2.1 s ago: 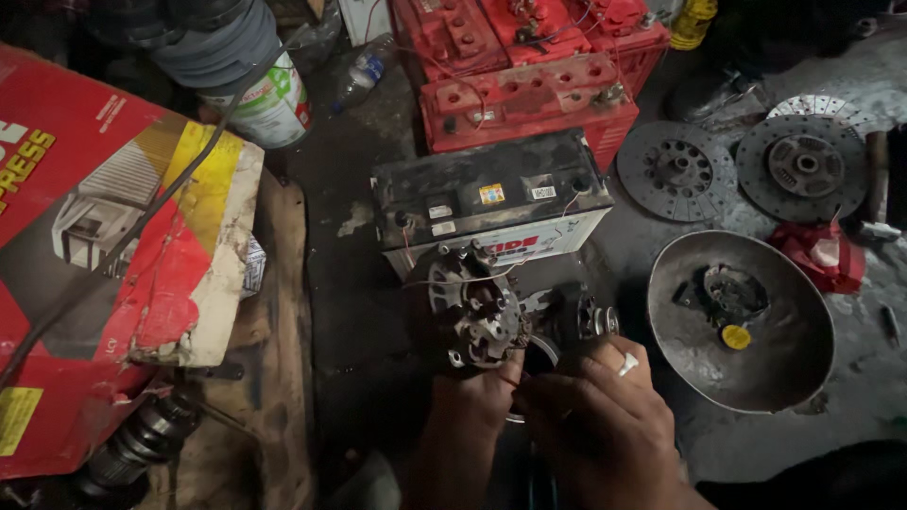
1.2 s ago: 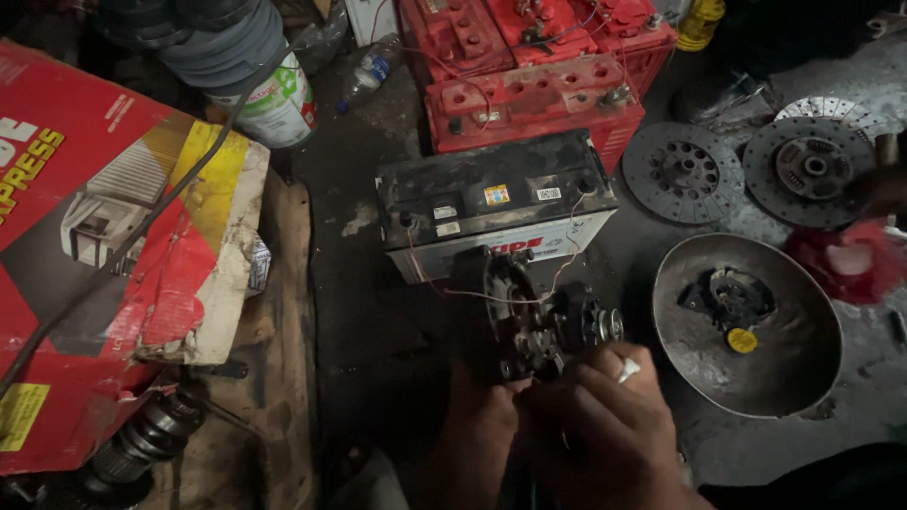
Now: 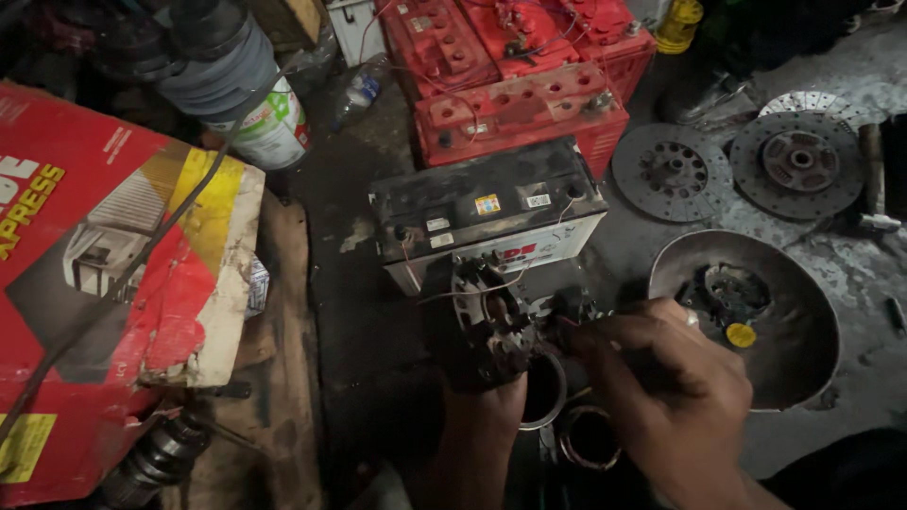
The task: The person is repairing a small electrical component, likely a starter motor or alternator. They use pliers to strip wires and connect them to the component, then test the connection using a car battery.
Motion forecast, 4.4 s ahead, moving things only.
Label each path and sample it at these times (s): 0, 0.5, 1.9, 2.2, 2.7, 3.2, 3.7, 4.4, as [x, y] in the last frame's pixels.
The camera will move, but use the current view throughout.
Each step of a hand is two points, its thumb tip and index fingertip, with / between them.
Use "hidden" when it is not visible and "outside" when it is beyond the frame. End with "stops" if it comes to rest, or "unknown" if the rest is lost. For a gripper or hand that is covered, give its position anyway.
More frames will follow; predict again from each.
round metal alternator housing: [479, 323] [481, 323] [482, 326] [482, 323] [481, 326] [481, 325] [494, 341] [529, 364]
thin white wire: [499, 288] [503, 290] [505, 292] [505, 289] [502, 285] [494, 281] [528, 291] [558, 291]
left hand: [513, 341]/[505, 316] [518, 338]/[504, 311] [517, 334]/[501, 302] [523, 343]/[504, 315] [515, 345]/[500, 313] [515, 362]/[504, 332] [481, 332]/[472, 305] [492, 361]/[487, 332]
right hand: [589, 345]/[594, 332] [592, 347]/[598, 330] [575, 359]/[598, 348] [551, 390]/[567, 386] [550, 384]/[575, 392] [617, 338]/[602, 331] [606, 328]/[580, 317] [553, 404]/[546, 346]

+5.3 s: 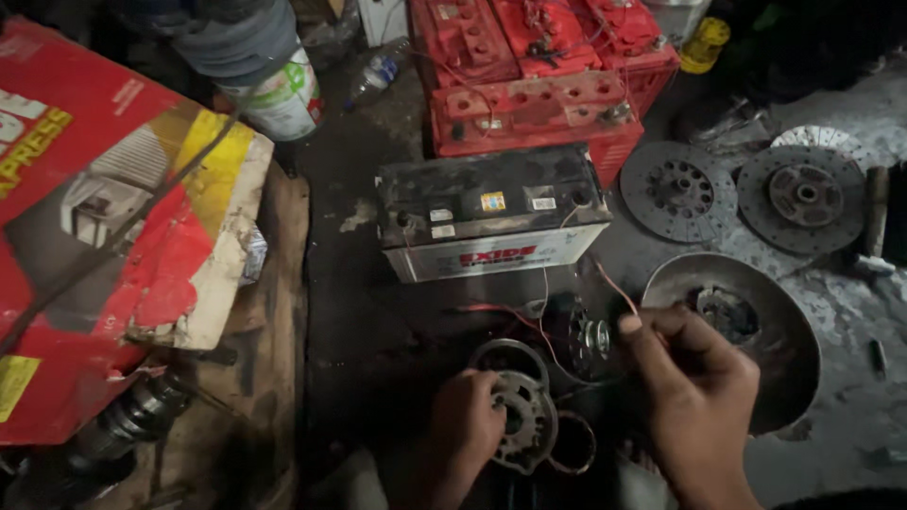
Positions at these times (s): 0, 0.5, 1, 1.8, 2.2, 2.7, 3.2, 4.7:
teal-handled cutting pliers: [528, 478] [528, 478] [528, 478] [523, 485] [524, 467] [655, 372] [601, 329] [610, 314]
thin red wire: [475, 307] [471, 304] [437, 307] [414, 331] [450, 339] [422, 312] [425, 301] [435, 305]
thin white wire: [543, 319] [540, 308] [521, 291] [542, 313] [531, 326] [539, 310] [560, 263] [558, 246]
left hand: [498, 402]/[497, 382] [498, 333]/[503, 325] [519, 316]/[534, 305] [542, 364]/[549, 376] [559, 370]/[557, 368] [507, 320]/[514, 320] [507, 319]/[512, 304] [538, 314]/[548, 318]
right hand: [633, 323]/[628, 327] [580, 350]/[571, 348] [607, 326]/[592, 329] [510, 505]/[530, 509] outside [710, 399]/[669, 376] [692, 414]/[623, 324] [692, 385]/[633, 312]

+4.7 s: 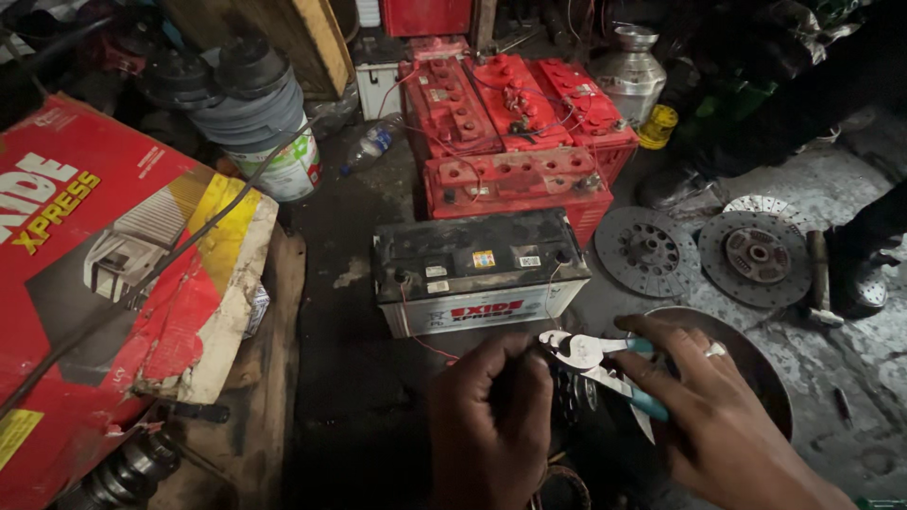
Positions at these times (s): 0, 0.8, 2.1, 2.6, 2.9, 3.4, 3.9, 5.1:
teal-handled cutting pliers: [598, 360] [623, 368] [602, 364] [604, 365] [603, 364] [591, 360] [617, 374] [611, 358]
thin white wire: [551, 297] [554, 300] [550, 303] [548, 302] [548, 301] [552, 291] [551, 304] [565, 276]
left hand: [537, 358]/[545, 362] [544, 358]/[554, 360] [545, 358]/[546, 365] [546, 362]/[547, 366] [545, 360]/[543, 362] [587, 372]/[553, 351] [613, 375]/[549, 367] [564, 325]/[573, 335]
right hand: [676, 427]/[617, 358] [657, 428]/[625, 368] [660, 432]/[623, 358] [671, 432]/[630, 366] [672, 438]/[631, 368] [651, 433]/[601, 368] [633, 447]/[608, 390] [646, 444]/[610, 357]

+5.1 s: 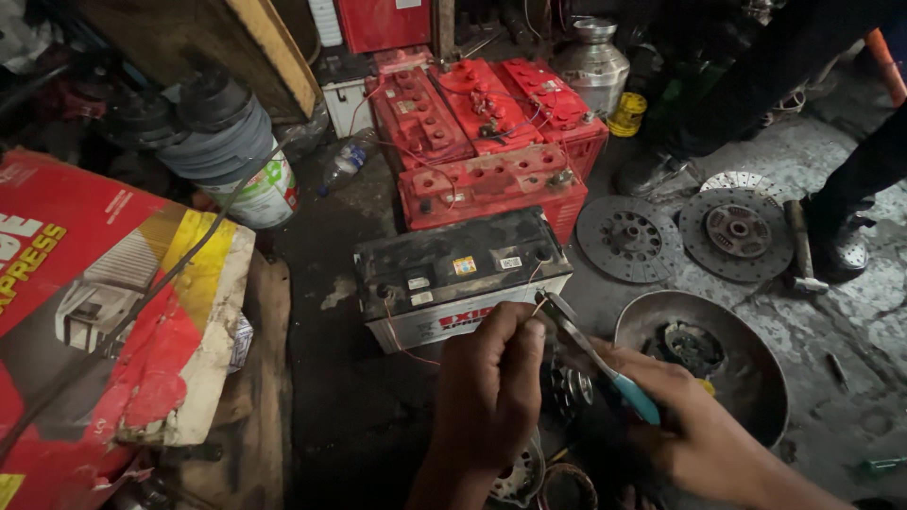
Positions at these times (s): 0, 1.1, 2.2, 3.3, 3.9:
teal-handled cutting pliers: [592, 353] [592, 343] [588, 339] [592, 374] [599, 331]
thin white wire: [533, 279] [534, 277] [531, 282] [521, 310] [530, 279]
left hand: [536, 328]/[547, 336] [519, 322]/[531, 326] [527, 333]/[540, 342] [589, 379]/[513, 397] [535, 328]/[544, 324]
right hand: [636, 434]/[592, 352] [651, 427]/[598, 337] [648, 422]/[609, 339] [616, 450]/[576, 382] [651, 404]/[623, 332]

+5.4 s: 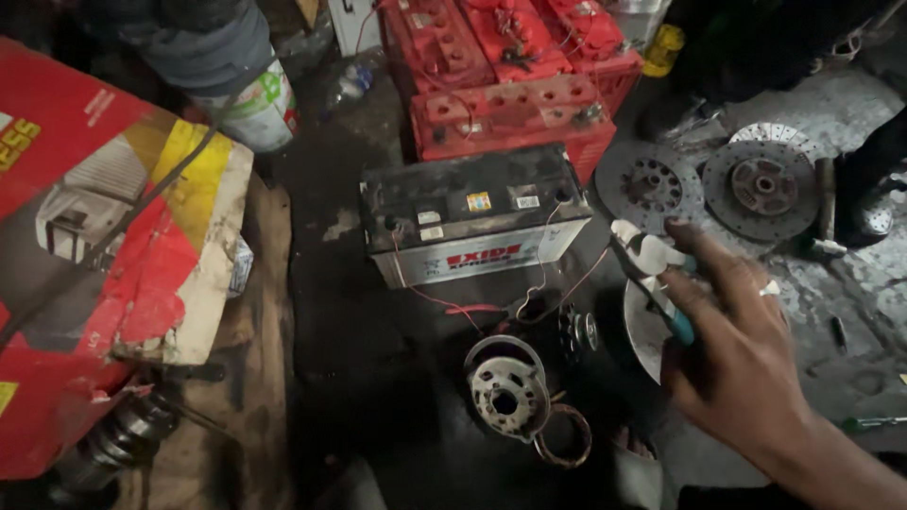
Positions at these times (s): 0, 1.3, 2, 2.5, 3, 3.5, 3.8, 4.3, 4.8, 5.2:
teal-handled cutting pliers: [652, 269] [634, 301] [636, 303] [631, 304] [621, 299] [623, 318] [705, 234] [653, 290] hidden hidden
thin red wire: [461, 309] [452, 292] [434, 291] [433, 292] [430, 293] [439, 293] [461, 301] [462, 311] [451, 333] [445, 335]
thin white wire: [536, 289] [573, 231] [569, 235] [567, 237] [565, 221] [552, 248] [566, 226] hidden hidden hidden
left hand: [608, 316]/[571, 250] [597, 285]/[595, 275] [600, 303]/[598, 283] [591, 302]/[593, 282] [615, 339]/[557, 293] [607, 322]/[548, 315] [611, 271]/[553, 308] [585, 245]/[591, 225] [610, 315]/[617, 300] [595, 345]/[595, 329]
right hand: [681, 353]/[664, 273] [675, 371]/[652, 287] [683, 369]/[665, 296] [675, 373]/[660, 299] [682, 379]/[652, 304] [634, 390]/[604, 329] [669, 352]/[658, 257] [651, 327]/[638, 305] outside/[568, 493] [542, 509]/[535, 488]

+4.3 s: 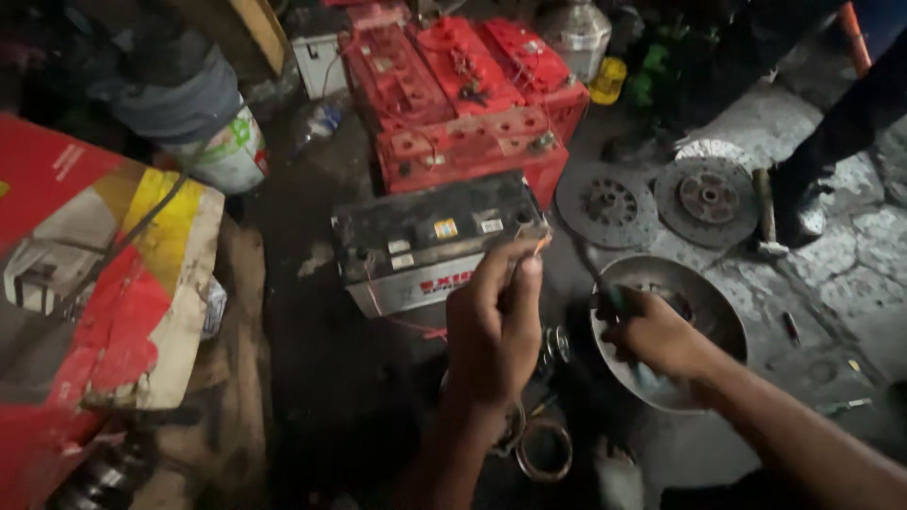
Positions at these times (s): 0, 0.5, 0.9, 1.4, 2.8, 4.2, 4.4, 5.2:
thin red wire: [428, 331] [421, 355] [416, 356] [412, 349] [446, 306] [435, 317] stops
left hand: [534, 263]/[540, 244] [564, 325]/[570, 311] [553, 354]/[553, 339] [532, 340]/[540, 328] [564, 351]/[565, 320] [528, 313]/[533, 315] [538, 318]/[541, 315] [534, 315]/[540, 310]
right hand: [614, 335]/[601, 315] outside/[554, 507] outside/[520, 505] [582, 360]/[543, 328] [598, 353]/[602, 324] [589, 316]/[579, 301] [574, 339]/[564, 301] [576, 341]/[567, 313]

